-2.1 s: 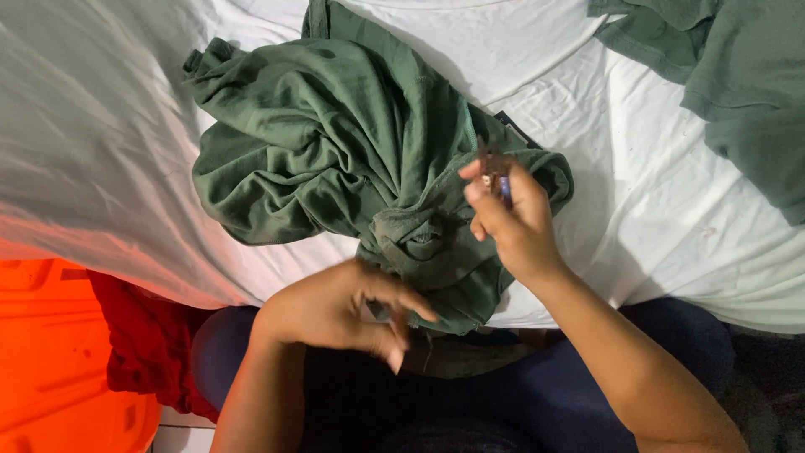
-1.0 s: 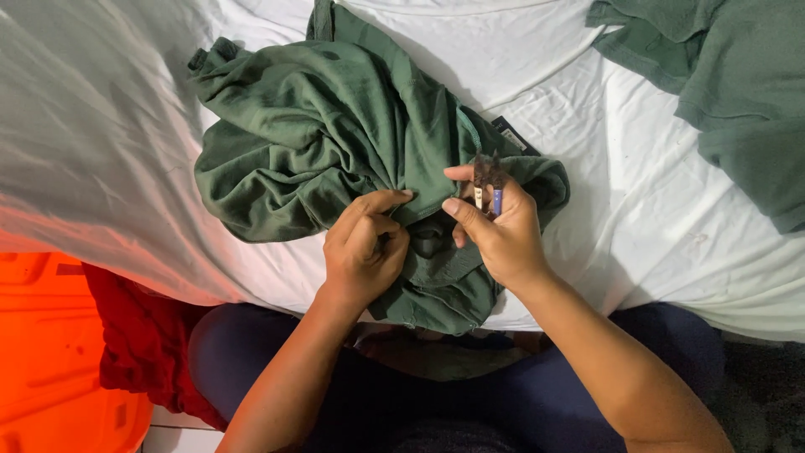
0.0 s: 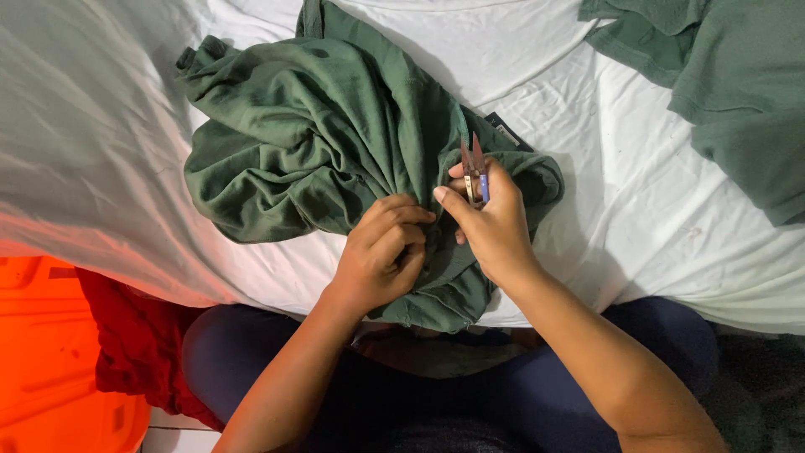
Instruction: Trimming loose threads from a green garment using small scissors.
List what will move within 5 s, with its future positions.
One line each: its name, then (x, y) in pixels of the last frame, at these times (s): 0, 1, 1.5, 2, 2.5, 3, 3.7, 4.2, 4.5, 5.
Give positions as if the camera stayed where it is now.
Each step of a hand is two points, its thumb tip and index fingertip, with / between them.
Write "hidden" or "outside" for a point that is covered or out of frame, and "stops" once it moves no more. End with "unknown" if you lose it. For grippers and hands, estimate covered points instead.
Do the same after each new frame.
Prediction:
small thread snips: (475, 174) (463, 196) (460, 202) (461, 200) (459, 202) (459, 202) (449, 204) (450, 202) (447, 225) (437, 249)
left hand: (419, 227)/(422, 242) (406, 203)/(410, 203) (411, 206)/(415, 206) (409, 207)/(411, 201) (404, 204)/(410, 203) (398, 204)/(411, 208) (408, 196)/(411, 201) (404, 200)/(406, 209) stops
right hand: (439, 188)/(451, 176) (436, 204)/(441, 193) (433, 203)/(442, 195) (438, 202)/(445, 196) (434, 201)/(443, 197) (433, 202)/(442, 199) (434, 205)/(438, 201) (431, 215)/(437, 204) (454, 217)/(430, 225) (441, 230)/(417, 246)

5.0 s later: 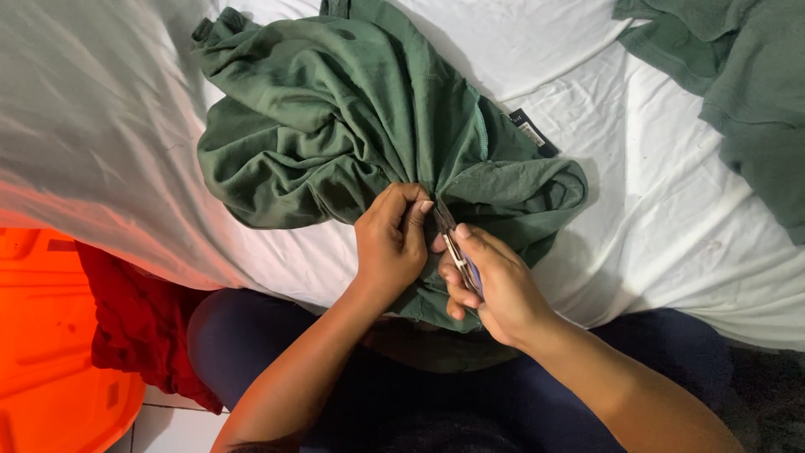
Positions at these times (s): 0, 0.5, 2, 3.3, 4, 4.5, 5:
small thread snips: (455, 248) (447, 227) (505, 170) (475, 211) (483, 217) (453, 237) (448, 225)
left hand: (425, 197)/(426, 210) (424, 200)/(427, 214) (463, 239)/(448, 204) (443, 202)/(457, 195) (442, 192)/(446, 192) (423, 187)/(427, 190) (421, 193)/(425, 195)
right hand: (461, 229)/(434, 244) (458, 213)/(431, 232) (480, 169)/(478, 154) (476, 193)/(465, 202) (496, 208)/(459, 222) (464, 220)/(431, 238) (460, 205)/(428, 231)

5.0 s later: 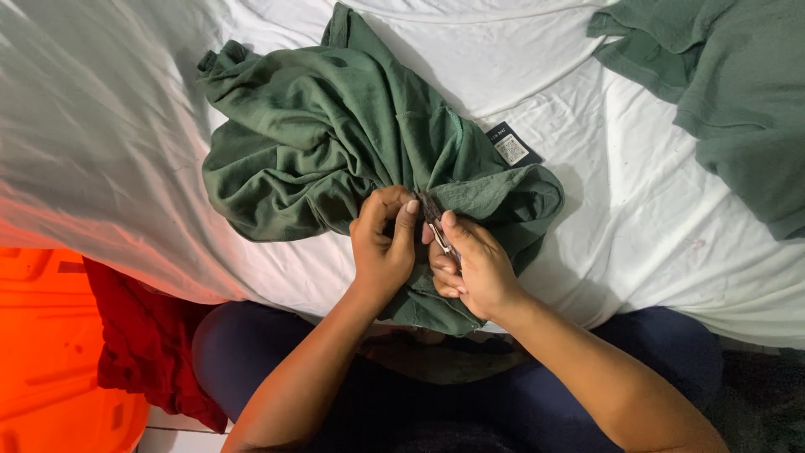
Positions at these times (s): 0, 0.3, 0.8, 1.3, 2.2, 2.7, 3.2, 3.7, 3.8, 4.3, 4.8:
small thread snips: (439, 230) (436, 229) (442, 229) (514, 183) (466, 214) (494, 203) (455, 234) (451, 239) (452, 234) (489, 199) (484, 198)
left hand: (412, 199)/(415, 202) (413, 203)/(417, 207) (410, 208)/(416, 211) (427, 301)/(416, 308) (431, 203)/(440, 205) (430, 204)/(440, 206) (436, 207)/(443, 211) (433, 207)/(442, 211) (435, 207)/(442, 211) (450, 221)/(442, 205) (434, 202)/(439, 201)
right hand: (450, 210)/(420, 236) (445, 210)/(417, 236) (453, 209)/(426, 233) (487, 177)/(482, 158) (452, 199)/(450, 199) (480, 192)/(477, 195) (463, 203)/(455, 212) (459, 205)/(452, 213) (461, 208)/(455, 215) (469, 207)/(465, 194) (461, 205)/(463, 198)

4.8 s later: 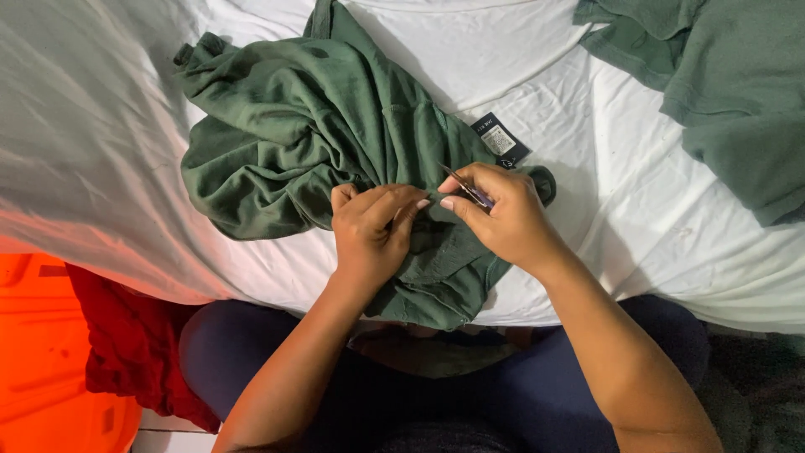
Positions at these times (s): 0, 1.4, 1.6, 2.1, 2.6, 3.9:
small thread snips: (470, 190) (426, 219) (433, 213) (488, 177) (445, 227) (426, 220)
left hand: (419, 195)/(423, 194) (398, 185)/(403, 191) (396, 185)/(399, 192) (407, 189)/(406, 196) (406, 185)/(404, 190) (401, 188)/(401, 198)
right hand: (447, 197)/(448, 190) (430, 197)/(410, 224) (438, 195)/(417, 221) (494, 170)/(469, 175) (449, 210)/(424, 229) (427, 202)/(411, 226)

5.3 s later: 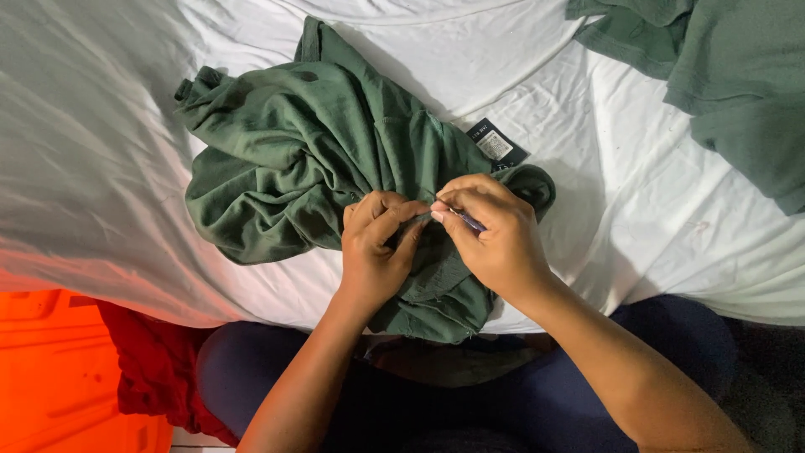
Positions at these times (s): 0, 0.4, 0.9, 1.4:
small thread snips: (463, 216) (517, 238) (480, 201) (489, 202)
left hand: (423, 217)/(426, 209) (389, 201)/(388, 195) (371, 200)/(383, 200) (346, 200)/(355, 194)
right hand: (437, 204)/(438, 206) (479, 255)/(488, 276) (459, 205)/(457, 197) (470, 205)/(479, 198)

